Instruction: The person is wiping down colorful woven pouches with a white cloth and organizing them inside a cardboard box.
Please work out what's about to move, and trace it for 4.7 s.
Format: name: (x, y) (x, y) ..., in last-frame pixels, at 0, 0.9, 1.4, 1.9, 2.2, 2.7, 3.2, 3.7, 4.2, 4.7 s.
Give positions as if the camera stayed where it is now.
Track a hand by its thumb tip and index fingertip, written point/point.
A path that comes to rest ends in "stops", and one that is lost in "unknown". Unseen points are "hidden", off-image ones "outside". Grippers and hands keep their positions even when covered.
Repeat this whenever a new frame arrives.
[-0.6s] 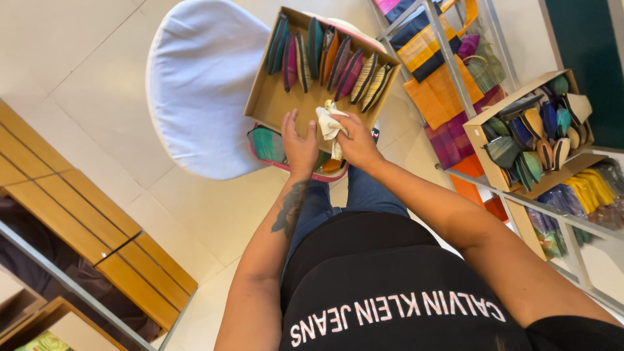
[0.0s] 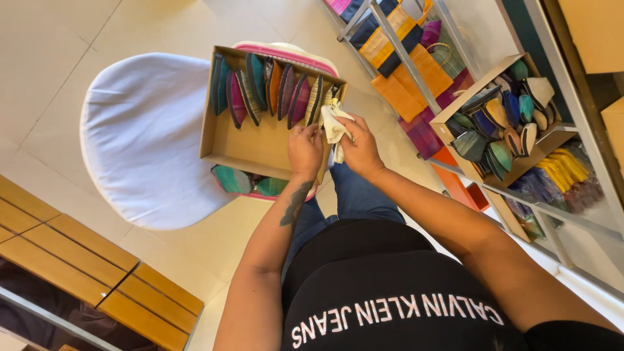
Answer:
white cloth: (334, 125) (330, 115) (268, 167) (304, 143) (255, 190) (213, 224) (202, 228) (211, 227) (274, 191) (291, 185)
yellow striped woven pouch: (329, 101) (307, 126) (254, 167) (270, 184) (239, 196) (214, 236) (221, 220) (215, 236) (254, 208) (274, 203)
shallow cardboard box of pouches: (271, 115) (264, 121) (254, 149) (254, 149) (254, 149) (254, 149) (254, 149) (254, 149) (254, 149) (264, 127)
left hand: (321, 133)/(318, 128) (295, 137)/(291, 135) (257, 163)/(255, 162) (249, 182)/(249, 178) (212, 183)/(228, 163) (192, 188)/(224, 168) (190, 188)/(226, 171) (186, 182)/(223, 166) (229, 184)/(240, 177) (262, 193)/(258, 187)
right hand: (341, 134)/(333, 117) (336, 124)/(327, 108) (287, 180)/(261, 175) (302, 145)/(299, 138) (271, 201)/(249, 188) (243, 233)/(208, 238) (230, 242)/(195, 241) (238, 232)/(204, 237) (278, 199)/(275, 191) (303, 188)/(294, 172)

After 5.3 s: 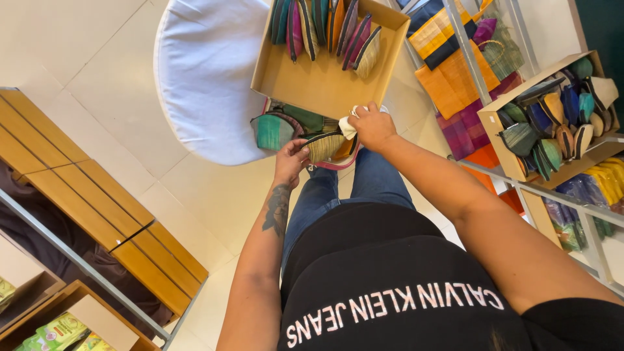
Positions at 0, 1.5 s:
white cloth: (348, 126) (386, 80)
left hand: (310, 149)/(307, 141) (345, 94)/(331, 88)
right hand: (361, 125)/(354, 123) (388, 92)/(386, 72)

